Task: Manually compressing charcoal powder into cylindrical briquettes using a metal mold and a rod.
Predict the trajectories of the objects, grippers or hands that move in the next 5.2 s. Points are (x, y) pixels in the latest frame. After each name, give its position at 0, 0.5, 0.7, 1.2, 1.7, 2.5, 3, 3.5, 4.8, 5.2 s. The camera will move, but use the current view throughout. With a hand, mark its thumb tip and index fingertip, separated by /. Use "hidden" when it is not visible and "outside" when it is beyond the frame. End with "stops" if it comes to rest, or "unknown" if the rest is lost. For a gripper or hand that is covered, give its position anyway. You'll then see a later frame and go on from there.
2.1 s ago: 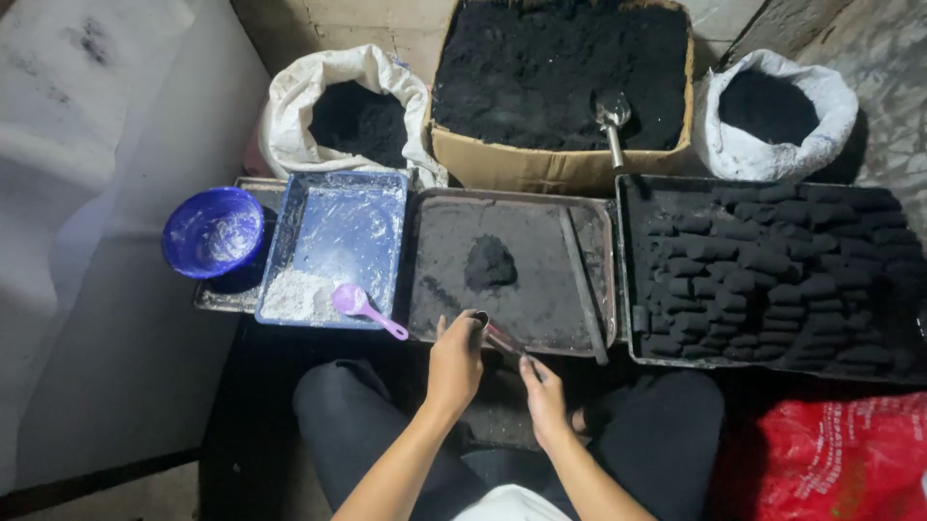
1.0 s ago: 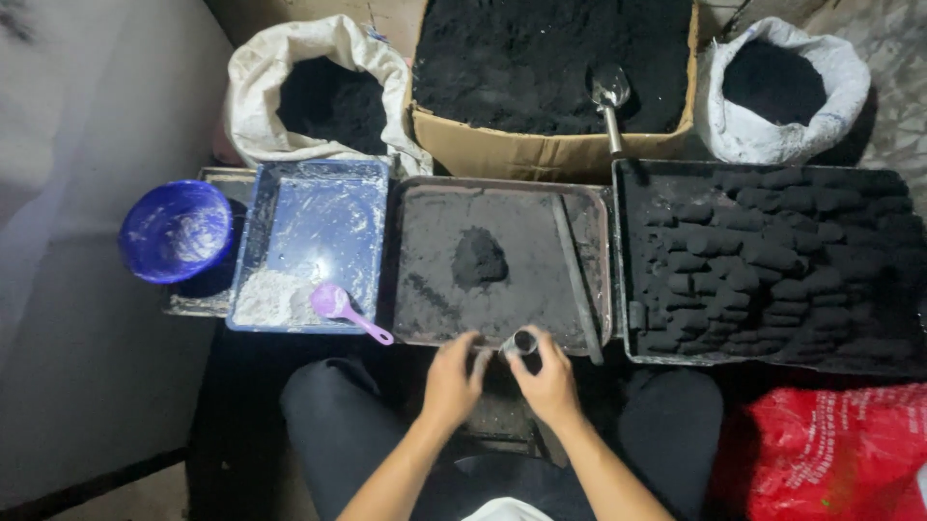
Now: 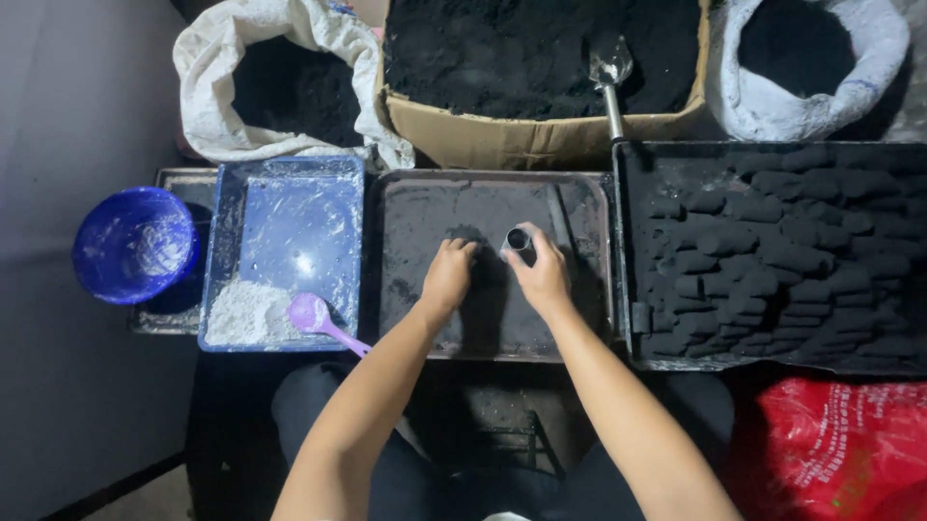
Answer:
left hand: (470, 261)/(472, 250) (471, 247)/(480, 226) (501, 235)/(507, 220) (505, 243)/(524, 229) (485, 231)/(498, 201) (463, 256)/(469, 236) (509, 235)/(519, 224) (505, 238)/(521, 222) (470, 250)/(476, 241) (498, 236)/(508, 224)

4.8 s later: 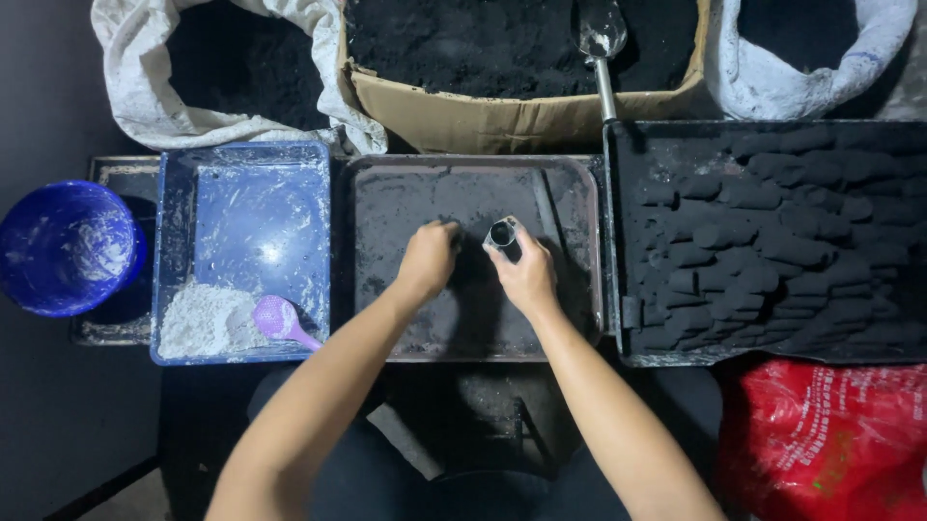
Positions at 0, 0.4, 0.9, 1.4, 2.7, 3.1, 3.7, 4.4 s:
left hand: (450, 248)/(456, 238) (481, 235)/(492, 223) (496, 245)/(514, 222) (474, 284)/(478, 241) (493, 241)/(508, 222) (481, 231)/(494, 203) (429, 275)/(437, 264) (491, 244)/(511, 238)

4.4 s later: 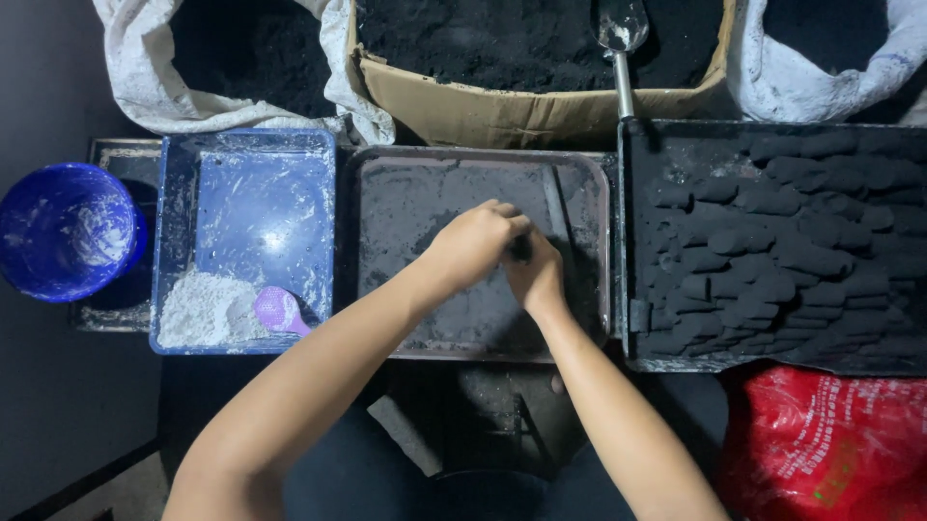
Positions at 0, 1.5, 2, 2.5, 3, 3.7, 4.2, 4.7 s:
left hand: (501, 241)/(522, 235) (487, 240)/(503, 215) (498, 234)/(528, 212) (465, 260)/(419, 217) (477, 264)/(462, 228) (500, 231)/(510, 214) (492, 245)/(517, 202) (482, 269)/(489, 233)

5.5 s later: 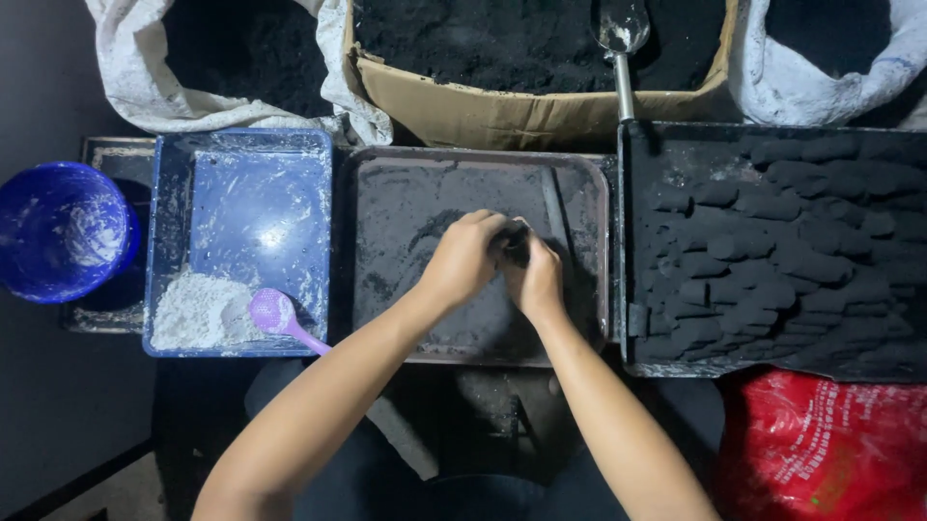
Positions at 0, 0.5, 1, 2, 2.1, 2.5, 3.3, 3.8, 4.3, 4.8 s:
left hand: (498, 242)/(507, 227) (506, 230)/(517, 201) (508, 228)/(507, 207) (492, 267)/(499, 233) (488, 268)/(498, 232) (490, 269)/(498, 233) (491, 268)/(497, 234) (489, 270)/(496, 232) (519, 245)/(517, 229) (525, 246)/(516, 244)
right hand: (497, 243)/(512, 231) (501, 247)/(511, 237) (502, 253)/(514, 220) (504, 239)/(513, 232) (500, 248)/(511, 232) (505, 237)/(509, 226) (510, 237)/(511, 227) (516, 231)/(513, 229) (513, 227)/(514, 230) (549, 303)/(529, 285)

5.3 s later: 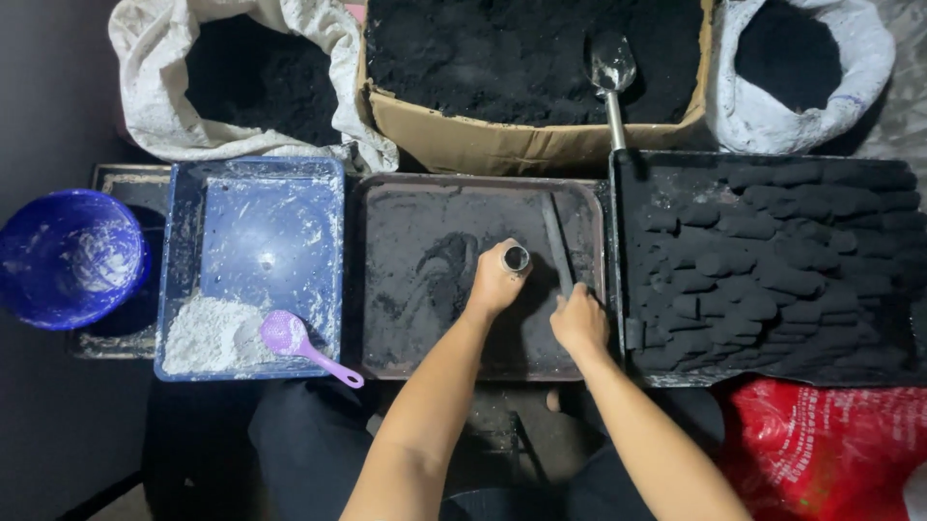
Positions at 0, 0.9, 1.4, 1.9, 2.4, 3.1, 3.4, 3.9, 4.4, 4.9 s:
long gray rod: (566, 284) (642, 353) (572, 306) (552, 259) (493, 192) (432, 35) (470, 59) (494, 97) (439, 62) (461, 47)
right hand: (560, 298)/(575, 296) (714, 271)/(626, 331) (663, 223)/(609, 301) (639, 197)/(567, 258) (531, 210)/(545, 223) (530, 146)/(557, 200) (590, 159)/(589, 209) (540, 187)/(577, 256) (516, 151)/(561, 209) (533, 160)/(561, 195)

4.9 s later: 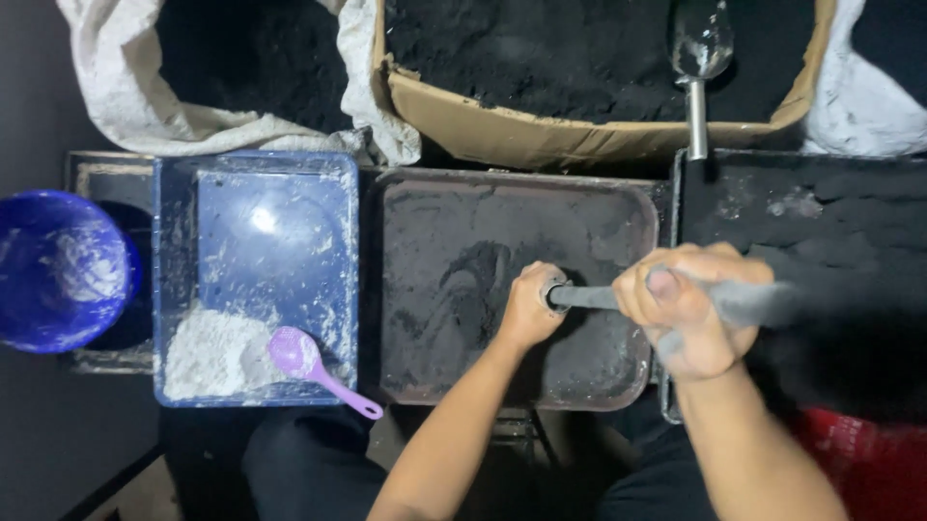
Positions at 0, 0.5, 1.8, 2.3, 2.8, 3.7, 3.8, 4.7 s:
long gray rod: (666, 300) (690, 405) (664, 309) (721, 394) (713, 351) (683, 345) (665, 375) (707, 339)
right hand: (648, 275)/(679, 319) (684, 361)/(675, 434) (632, 290)/(661, 345) (702, 365)/(721, 424) (675, 311)/(740, 378) (681, 311)/(698, 327) (666, 313)/(668, 350) (696, 294)/(719, 367)

